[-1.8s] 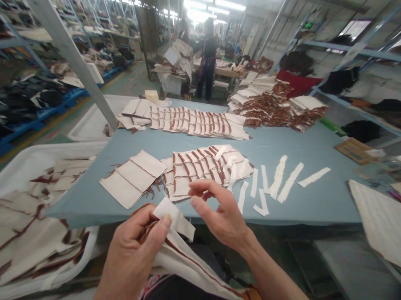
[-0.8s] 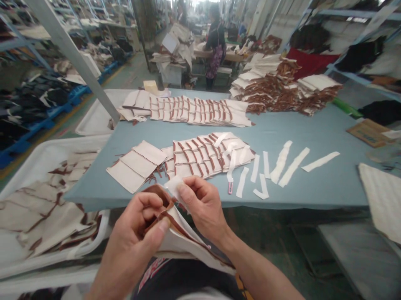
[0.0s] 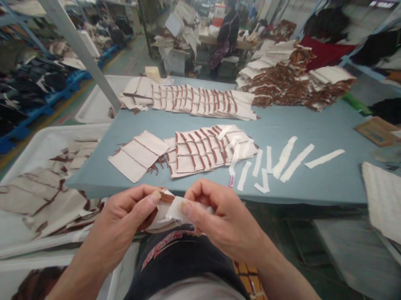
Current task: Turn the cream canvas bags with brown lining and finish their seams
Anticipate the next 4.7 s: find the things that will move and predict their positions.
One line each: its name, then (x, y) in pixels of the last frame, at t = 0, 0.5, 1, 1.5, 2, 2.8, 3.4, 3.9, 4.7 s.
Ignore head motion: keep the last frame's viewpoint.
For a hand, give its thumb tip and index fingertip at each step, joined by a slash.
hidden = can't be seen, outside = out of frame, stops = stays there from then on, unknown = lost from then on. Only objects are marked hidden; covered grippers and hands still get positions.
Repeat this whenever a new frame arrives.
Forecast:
cream canvas bag with brown lining: (162, 213) (160, 213) (162, 213) (165, 209) (165, 208) (160, 190) (147, 190) (173, 210) (172, 208)
white fabric strip: (179, 209) (171, 201) (171, 198) (175, 196) (174, 195) (176, 197) (188, 223) (181, 212) (165, 224)
left hand: (160, 192)/(165, 205) (163, 191)/(163, 204) (160, 190)/(162, 208) (163, 187)/(164, 201) (164, 185)/(164, 199) (164, 196)/(165, 199) (172, 204)/(177, 213) (163, 190)/(163, 192) (155, 194)/(156, 203)
right hand: (175, 210)/(189, 218) (170, 195)/(181, 205) (166, 193)/(182, 203) (169, 190)/(184, 200) (169, 188)/(183, 200) (168, 190)/(180, 202) (160, 193)/(176, 204) (175, 195)/(185, 196) (154, 193)/(172, 198)

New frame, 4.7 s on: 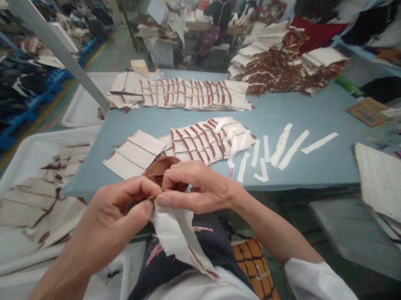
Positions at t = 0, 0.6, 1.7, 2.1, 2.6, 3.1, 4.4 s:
cream canvas bag with brown lining: (175, 212) (180, 219) (179, 211) (173, 212) (178, 210) (187, 224) (193, 247)
white fabric strip: (169, 231) (181, 234) (183, 233) (172, 232) (177, 225) (174, 231) (164, 232)
left hand: (155, 200)/(158, 209) (160, 202)/(168, 201) (159, 208)/(166, 195) (158, 205)/(157, 216) (175, 185)/(161, 218) (177, 194)/(159, 218) (158, 196)/(143, 222)
right hand: (154, 200)/(174, 202) (169, 206)/(183, 205) (179, 210)/(183, 210) (174, 210)/(178, 209) (172, 197)/(181, 198) (178, 187)/(197, 199) (149, 196)/(178, 192)

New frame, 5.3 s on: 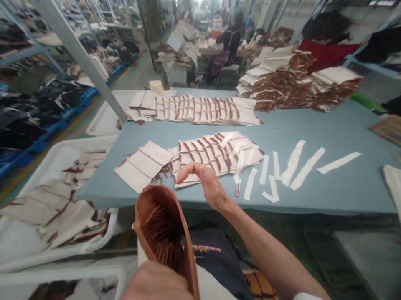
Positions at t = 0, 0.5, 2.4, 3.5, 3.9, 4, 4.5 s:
cream canvas bag with brown lining: (149, 248) (135, 240) hidden hidden hidden hidden hidden
cream canvas bag with brown lining: (143, 165) (143, 165) (143, 165) (136, 160) (128, 170) (135, 173) (165, 165)
right hand: (197, 166)/(177, 185) (184, 206)/(189, 220) (207, 207)/(215, 216) (192, 192)/(197, 201) (169, 177)/(170, 174) (157, 177)/(158, 165) (179, 163)/(174, 167)

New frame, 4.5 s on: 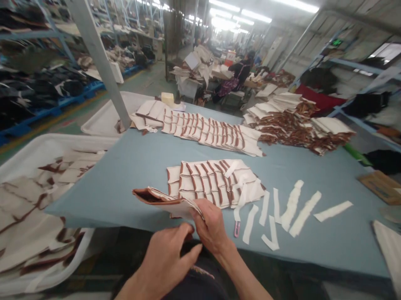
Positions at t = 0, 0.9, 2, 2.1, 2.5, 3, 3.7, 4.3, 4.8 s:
cream canvas bag with brown lining: (172, 204) (174, 228) (192, 240) (193, 241) (192, 242) (177, 218) (188, 235) (175, 222) (177, 234)
left hand: (190, 235)/(191, 235) (173, 221)/(174, 238) (186, 224)/(184, 241) (186, 223)/(182, 239) (187, 222)/(180, 238) (186, 227)/(188, 239) (182, 223)/(182, 238) (176, 215)/(172, 235) (169, 211)/(170, 232)
right hand: (191, 208)/(183, 210) (175, 228)/(180, 225) (178, 226)/(191, 228) (180, 226)/(190, 228) (180, 225)/(190, 228) (188, 222)/(189, 228) (186, 223)/(192, 223) (177, 234)/(185, 231) (175, 242)/(183, 235)

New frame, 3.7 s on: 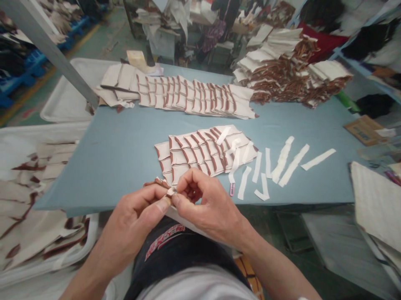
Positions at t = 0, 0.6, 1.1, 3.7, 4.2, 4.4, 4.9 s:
cream canvas bag with brown lining: (175, 208) (162, 197) (166, 208) hidden hidden hidden (214, 205)
white fabric strip: (224, 133) (224, 133) (224, 133) (219, 135) (223, 129) (218, 118) (209, 167)
left hand: (166, 198)/(170, 212) (161, 190)/(162, 210) (153, 188)/(160, 207) unknown
right hand: (169, 198)/(177, 196) (166, 209)/(174, 204) (162, 217)/(171, 208) (223, 127)/(227, 126) (217, 118)/(218, 119) (215, 125)/(213, 125) (214, 178)/(200, 172)

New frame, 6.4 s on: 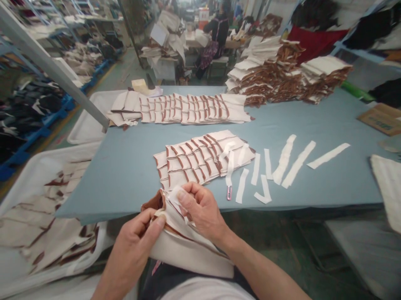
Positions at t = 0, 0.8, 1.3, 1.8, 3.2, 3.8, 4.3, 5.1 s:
cream canvas bag with brown lining: (182, 240) (160, 224) (155, 223) (155, 225) (157, 224) (159, 217) (163, 220) (153, 231)
white fabric strip: (178, 198) (170, 208) (167, 206) (166, 209) (169, 220) (167, 222) (167, 225) (167, 244)
left hand: (166, 214)/(164, 231) (153, 198)/(153, 224) unknown
right hand: (177, 189)/(180, 201) (158, 203)/(168, 211) (154, 201)/(165, 208) (154, 201)/(163, 207) (142, 214)/(168, 207) (142, 210)/(168, 205) (137, 208)/(166, 206) (171, 174)/(174, 181)

